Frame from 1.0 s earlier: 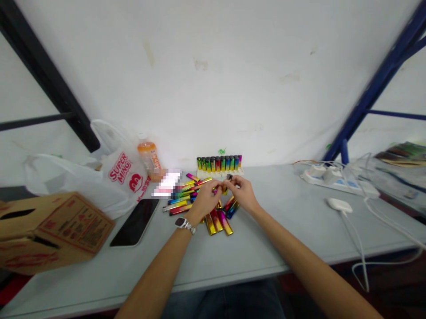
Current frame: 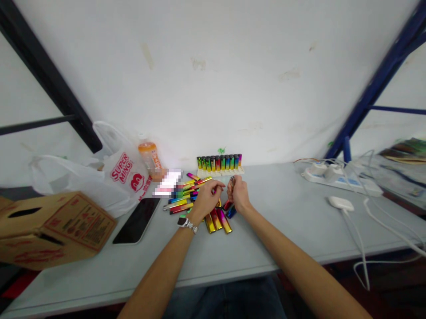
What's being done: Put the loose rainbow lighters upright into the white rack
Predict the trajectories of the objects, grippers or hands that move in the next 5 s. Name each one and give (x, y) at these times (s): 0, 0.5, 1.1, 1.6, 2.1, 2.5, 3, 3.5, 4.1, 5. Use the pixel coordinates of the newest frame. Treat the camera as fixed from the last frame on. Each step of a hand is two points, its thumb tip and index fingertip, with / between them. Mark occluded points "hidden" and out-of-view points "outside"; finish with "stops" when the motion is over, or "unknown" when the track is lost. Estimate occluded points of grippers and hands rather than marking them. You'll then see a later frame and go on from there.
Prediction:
gold metallic lighter: (232, 183) (231, 185) (220, 179) (213, 171) (214, 167) stops
magenta and gold lighter: (217, 199) (217, 199) (217, 199) (217, 199) (217, 199) (217, 199) (220, 189) (230, 186) (232, 187) (218, 179)
left hand: (220, 188)/(226, 187) (220, 188)/(226, 188) (222, 179)/(221, 177) (213, 166)/(213, 165) (215, 163)/(218, 163) (212, 166)/(218, 161) (206, 168)/(212, 158) (214, 182)/(220, 182) (220, 186)/(227, 188) (225, 178)/(223, 177)

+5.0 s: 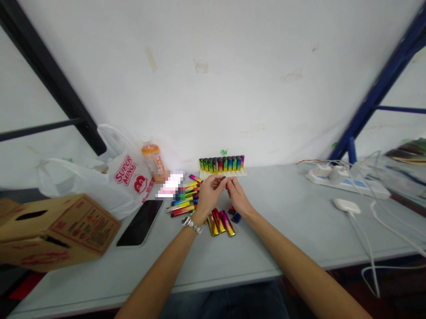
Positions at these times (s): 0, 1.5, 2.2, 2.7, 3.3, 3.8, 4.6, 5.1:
magenta and gold lighter: (221, 181) (221, 164) stops
red and gold lighter: (230, 207) (230, 207) (224, 186) (239, 186) (237, 188) (233, 176) (230, 164) (231, 164)
left hand: (228, 180)/(226, 179) (215, 168)/(223, 160) (210, 182)/(216, 181) (224, 187)/(230, 188) (224, 189)/(230, 190) (224, 187)/(230, 188) (231, 162)/(232, 161) (227, 163)/(230, 163)
right hand: (226, 179)/(224, 184) (239, 199)/(232, 194) (226, 190)/(225, 189) (238, 172)/(238, 189) (232, 177)/(237, 191) unknown

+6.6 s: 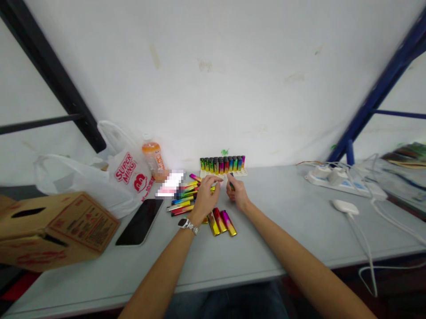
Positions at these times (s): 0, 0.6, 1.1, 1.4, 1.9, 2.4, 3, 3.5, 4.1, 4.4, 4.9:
blue and gold lighter: (231, 183) (235, 188) (236, 186) (235, 188) (234, 185) (237, 163) (241, 174) (237, 163) (231, 166) stops
left hand: (218, 183)/(223, 182) (223, 187)/(228, 187) (224, 187)/(228, 187) (224, 187)/(229, 187) (236, 179)/(234, 178) (237, 158)/(237, 157) (246, 167)/(240, 169) (237, 159)/(238, 158) (234, 164)/(235, 162) (233, 162)/(233, 162) (230, 171)/(234, 160)
right hand: (226, 176)/(232, 189) (233, 175)/(235, 191) (241, 174)/(235, 191) (236, 178)/(234, 191) (243, 171)/(232, 186) (250, 169)/(244, 176) (236, 175)/(234, 182) (243, 172)/(244, 175) (240, 177)/(240, 178) (239, 179)/(239, 181) (238, 180)/(237, 184)

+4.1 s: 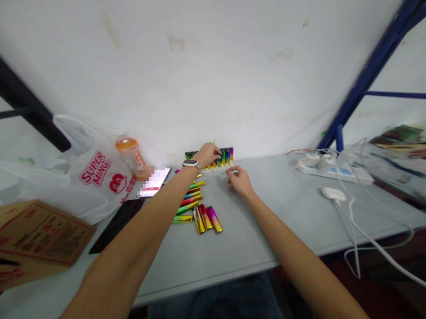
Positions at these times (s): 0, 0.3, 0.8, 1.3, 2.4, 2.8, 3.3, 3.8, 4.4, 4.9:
pile of rainbow lighters: (192, 203) (192, 203) (192, 203) (183, 199) (216, 198) (215, 190) stops
blue rainbow lighter: hidden hidden hidden hidden hidden hidden hidden (213, 177) (224, 177) (228, 177)
left hand: (220, 157)/(222, 155) (220, 156)/(220, 155) (216, 165)/(221, 153) (203, 192)/(200, 175) (221, 213)/(210, 191) (216, 199)/(212, 186) (209, 181)/(212, 178) (194, 180)/(200, 180) (201, 181)/(205, 181) (205, 182)/(209, 183)
right hand: (227, 171)/(228, 172) (227, 173)/(226, 175) (225, 175)/(224, 179) (216, 178)/(216, 179) (198, 178)/(198, 178) (216, 195)/(216, 183) (221, 179)/(219, 176) (215, 191)/(215, 186) (218, 168)/(217, 176) (227, 163)/(227, 183)

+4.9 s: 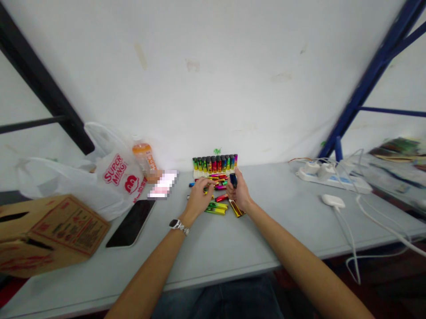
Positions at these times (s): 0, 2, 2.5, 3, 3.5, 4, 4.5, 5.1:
blue rainbow lighter: (233, 181) (232, 172) (230, 163) stops
left hand: (212, 185)/(216, 186) (230, 165)/(230, 164) (231, 161)/(234, 160) (225, 162)/(232, 154) (215, 178)/(220, 172) (216, 181)/(220, 178) (218, 182)/(221, 182) (216, 185)/(219, 184)

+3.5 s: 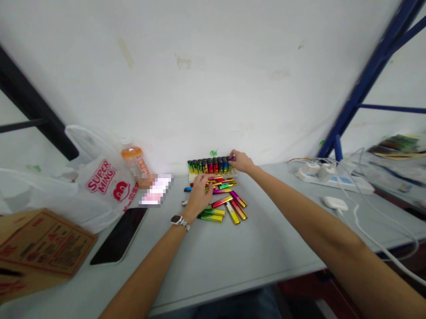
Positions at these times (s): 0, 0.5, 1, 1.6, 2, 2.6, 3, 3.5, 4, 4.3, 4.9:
pink rainbow lighter: hidden hidden hidden (220, 190) (218, 187) (231, 185) (232, 184) (230, 184) (222, 181) (214, 173) (208, 171)
left hand: (211, 182)/(216, 176) (213, 186)/(217, 182) (215, 187)/(218, 186) (212, 189)/(216, 188) (207, 187)/(211, 186) (211, 189)/(216, 189) (213, 190)/(218, 190) (215, 191)/(215, 184) (216, 196)/(216, 191) (217, 190)/(214, 187) (216, 193)/(213, 191)
right hand: (230, 162)/(230, 158) (229, 162)/(231, 159) (231, 161)/(231, 159) (225, 189)/(224, 186) (219, 191)/(219, 189) (231, 174)/(231, 189) (237, 169)/(230, 189) (231, 173)/(226, 188) (219, 179)/(222, 181) (212, 172)/(213, 167) (208, 168)/(209, 168)

